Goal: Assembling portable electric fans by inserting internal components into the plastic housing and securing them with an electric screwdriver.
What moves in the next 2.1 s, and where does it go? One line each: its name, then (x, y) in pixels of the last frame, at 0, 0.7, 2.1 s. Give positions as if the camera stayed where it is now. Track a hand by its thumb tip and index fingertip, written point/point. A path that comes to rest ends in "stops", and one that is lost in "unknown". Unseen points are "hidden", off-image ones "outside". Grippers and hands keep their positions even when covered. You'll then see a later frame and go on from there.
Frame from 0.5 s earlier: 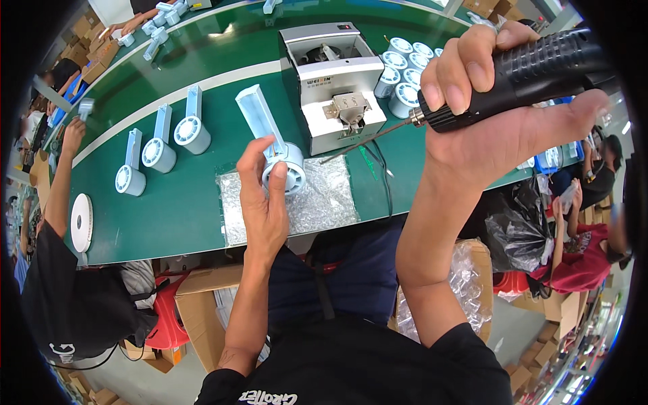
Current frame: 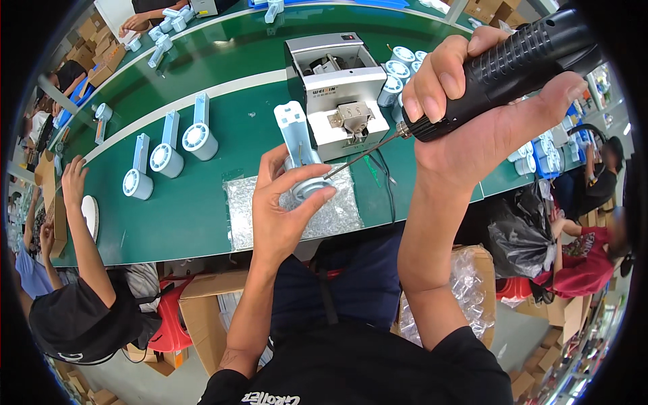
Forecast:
black electric screwdriver: (491, 79) (475, 87) (369, 74)
left hand: (330, 195)/(326, 171) (331, 189)/(326, 176) (329, 191)/(291, 175)
right hand: (581, 126)/(478, 42) (604, 152)/(434, 39) (382, 30)/(348, 71)

